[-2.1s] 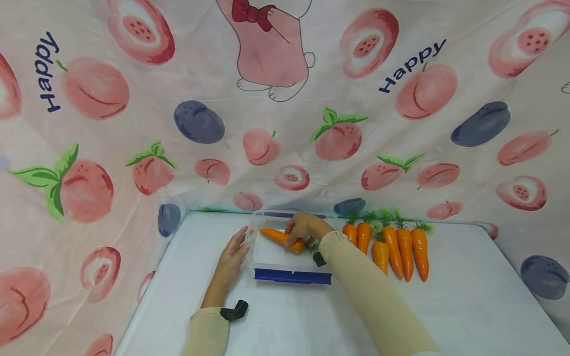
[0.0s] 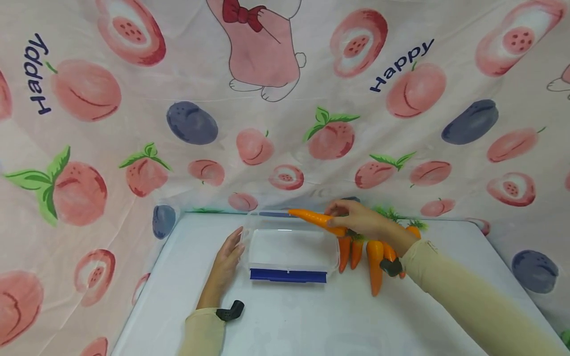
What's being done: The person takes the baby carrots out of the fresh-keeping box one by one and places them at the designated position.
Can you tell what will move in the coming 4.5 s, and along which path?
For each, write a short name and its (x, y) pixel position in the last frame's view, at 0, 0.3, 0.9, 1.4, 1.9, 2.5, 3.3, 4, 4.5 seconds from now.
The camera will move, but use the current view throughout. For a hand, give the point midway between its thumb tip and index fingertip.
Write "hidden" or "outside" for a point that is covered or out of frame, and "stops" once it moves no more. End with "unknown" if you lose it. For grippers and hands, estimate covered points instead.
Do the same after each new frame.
orange carrot with green leaves: (321, 221) (343, 218) (382, 225) (411, 230) (430, 240) (438, 249) (439, 252) (430, 253) (429, 252)
right hand: (327, 221) (352, 221) (393, 224) (422, 223) (439, 228) (447, 237) (445, 228) stops

